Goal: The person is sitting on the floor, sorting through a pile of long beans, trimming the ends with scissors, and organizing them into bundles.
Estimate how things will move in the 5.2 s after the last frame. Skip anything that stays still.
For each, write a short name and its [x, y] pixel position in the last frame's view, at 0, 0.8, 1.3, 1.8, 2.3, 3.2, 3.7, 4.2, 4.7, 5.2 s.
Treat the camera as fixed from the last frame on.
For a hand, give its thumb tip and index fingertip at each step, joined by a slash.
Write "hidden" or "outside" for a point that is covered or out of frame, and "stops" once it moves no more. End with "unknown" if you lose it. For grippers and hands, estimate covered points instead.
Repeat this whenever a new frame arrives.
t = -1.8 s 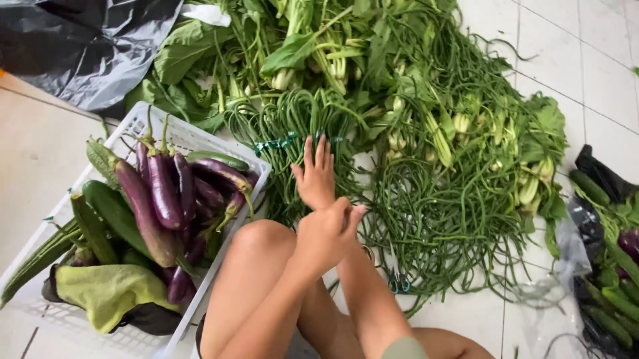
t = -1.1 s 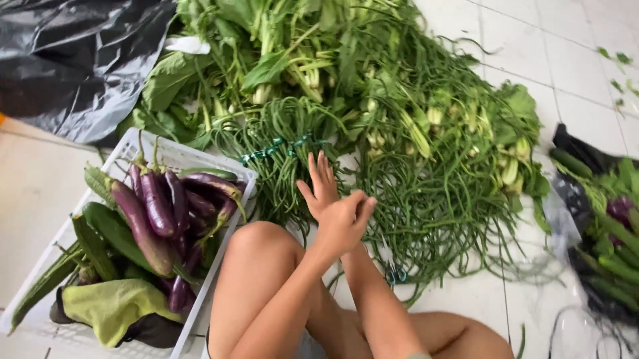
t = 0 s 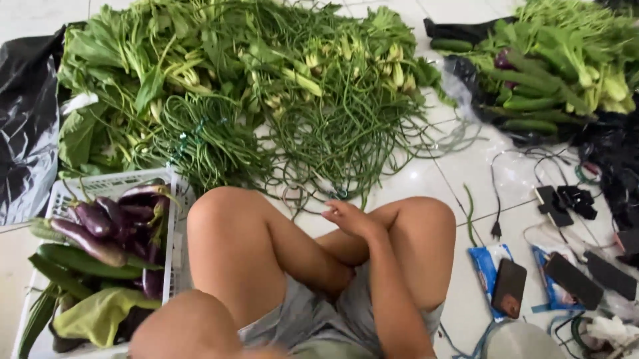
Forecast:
bunch of long green beans: hidden hidden hidden hidden [318, 186] [315, 162] [269, 144] [291, 151] [294, 159] [298, 165]
right hand: [323, 214]/[325, 204] [325, 214]/[324, 205] [334, 189]/[337, 183] [324, 190]/[326, 189] [339, 188]/[343, 185] [321, 168]/[317, 159] [318, 188]/[317, 183] [318, 194]/[315, 189] [337, 159]/[332, 151] [306, 187]/[302, 184]

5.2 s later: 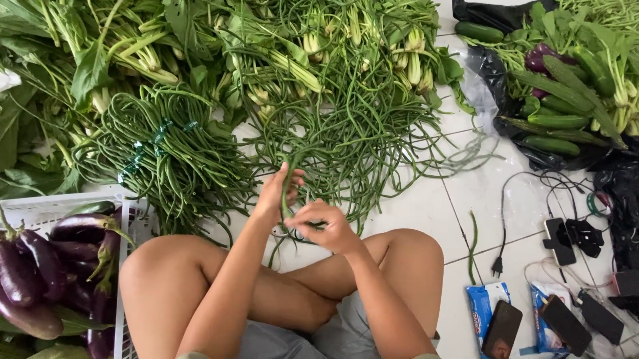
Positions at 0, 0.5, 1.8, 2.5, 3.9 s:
bunch of long green beans: [288, 184] [265, 154] [278, 34] [278, 158] [284, 167]
left hand: [283, 164]/[302, 173] [265, 159]/[279, 168] outside/[301, 17] [278, 160]/[292, 168] [292, 179]/[298, 174]
right hand: [296, 225]/[291, 222] [338, 181]/[338, 182] [341, 188]/[335, 181] [347, 208]/[346, 205] [352, 172]/[346, 160]

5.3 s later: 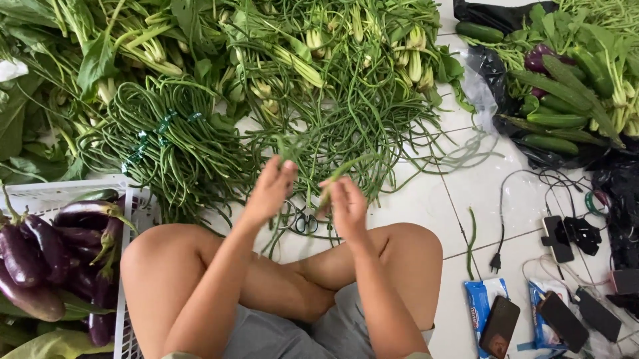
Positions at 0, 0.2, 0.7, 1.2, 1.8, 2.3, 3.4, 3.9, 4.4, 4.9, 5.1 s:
bunch of long green beans: [286, 156] [312, 177] [320, 181] [311, 199] [288, 159] [225, 133] [223, 130] [269, 150] [291, 163] [313, 187] [319, 199]
left hand: [289, 162]/[296, 166] [311, 177]/[304, 175] [317, 179]/[310, 193] [317, 206]/[310, 202] [283, 167]/[277, 177] [219, 144]/[232, 166] [219, 144]/[233, 163] [268, 157]/[278, 172] [295, 169]/[296, 186] [312, 202]/[302, 206] [318, 212]/[303, 216]
right hand: [335, 183]/[322, 185] [321, 183]/[313, 186] [337, 176]/[342, 170] [322, 197]/[314, 185] [330, 185]/[342, 163] [305, 192]/[300, 179] [382, 164]/[370, 160] [359, 183]/[354, 169] [290, 219]/[290, 217] [317, 190]/[346, 155] [333, 192]/[325, 181]

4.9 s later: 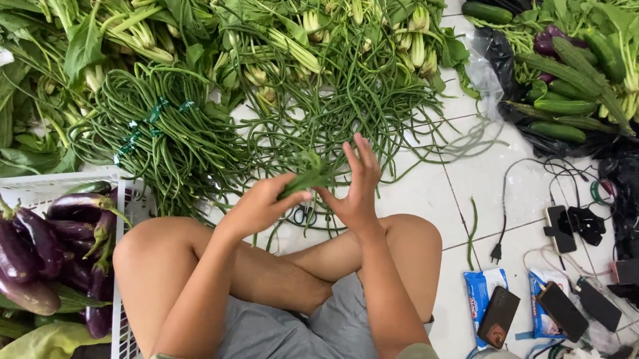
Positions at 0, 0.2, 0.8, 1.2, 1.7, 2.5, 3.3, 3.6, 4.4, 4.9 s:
bunch of long green beans: [308, 177] [314, 190] [314, 176] [317, 168] [315, 159] [312, 179] [296, 162] [295, 162] [312, 161] [322, 162]
left hand: [306, 194]/[297, 198] [313, 204]/[297, 208] [291, 190]/[278, 180] [292, 178]/[274, 183] [287, 176]/[281, 172] [311, 218]/[300, 150] [276, 172]/[267, 174] [270, 171]/[266, 171] [271, 170]/[271, 168] [278, 174]/[277, 168]
right hand: [311, 181]/[342, 144] [329, 183]/[320, 171] [350, 182]/[345, 183] [350, 175]/[344, 181] [345, 171]/[342, 164] [331, 189]/[318, 174] [332, 180]/[325, 178] [334, 181]/[328, 177] [356, 170]/[348, 175] [366, 171]/[358, 174]

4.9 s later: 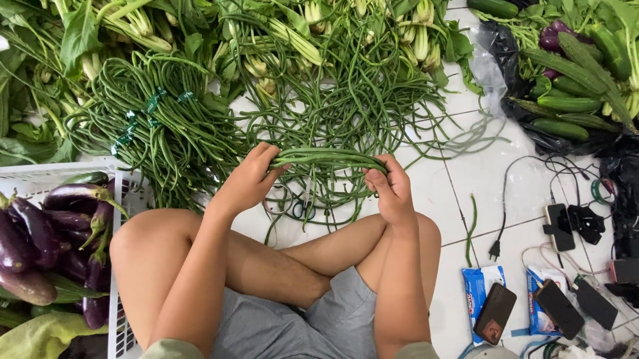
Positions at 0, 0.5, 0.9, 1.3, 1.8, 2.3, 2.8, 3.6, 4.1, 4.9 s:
bunch of long green beans: [327, 158] [333, 152] [313, 133] [313, 145] [309, 153] [281, 137] [249, 137] [277, 152] stops
roll of green tape: [277, 199] [277, 199] [277, 199] [277, 199] [277, 199] [277, 199] [291, 189] [296, 191] [290, 192] [290, 191]
left hand: [283, 168]/[282, 162] [287, 167]/[286, 173] [291, 150]/[298, 159] [318, 167]/[308, 165] [323, 186]/[310, 164] [285, 171]/[282, 160] [264, 157]/[254, 156] [294, 169]/[292, 170] [290, 170]/[287, 171] [291, 170]/[287, 175]
right hand: [372, 167]/[363, 170] [382, 163]/[373, 167] [327, 170]/[319, 163] [316, 170]/[306, 161] [351, 167]/[308, 145] [318, 161]/[305, 162] [293, 190]/[297, 187] [311, 176]/[310, 167] [296, 188]/[291, 179] [295, 186]/[295, 187]

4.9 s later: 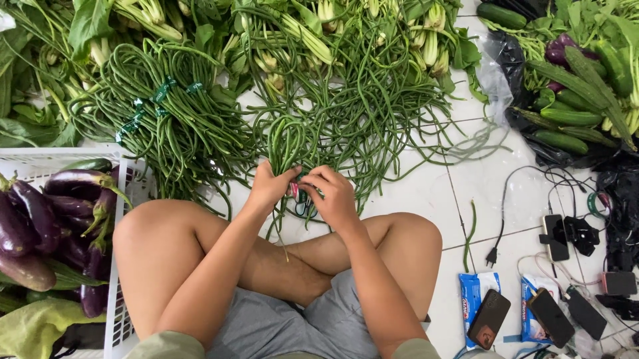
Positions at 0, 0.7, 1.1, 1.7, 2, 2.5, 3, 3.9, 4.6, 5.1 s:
bunch of long green beans: [285, 150] [258, 140] [297, 159] [305, 177] [307, 176] [306, 176] [307, 177] [315, 181] [321, 182] [343, 219]
roll of green tape: [299, 187] [290, 169] [314, 213] [301, 213] [300, 208] [300, 204] [304, 207] [302, 210] [308, 204] [313, 194]
left hand: [298, 167]/[293, 172] [279, 150]/[275, 157] [293, 181]/[284, 171] [290, 198]/[286, 183] [292, 206]/[288, 189] [294, 204]/[289, 188] [294, 205]/[290, 190] [305, 194]/[299, 196] [303, 185]/[295, 192] [321, 222]/[323, 212]
right hand: [302, 182]/[302, 183] [308, 191]/[308, 194] [312, 191]/[311, 194] [302, 198]/[304, 202] [302, 194]/[302, 197] [301, 188]/[300, 188] [301, 185]/[302, 185] [307, 187]/[317, 166] [318, 185]/[313, 184] [323, 164]/[309, 186]

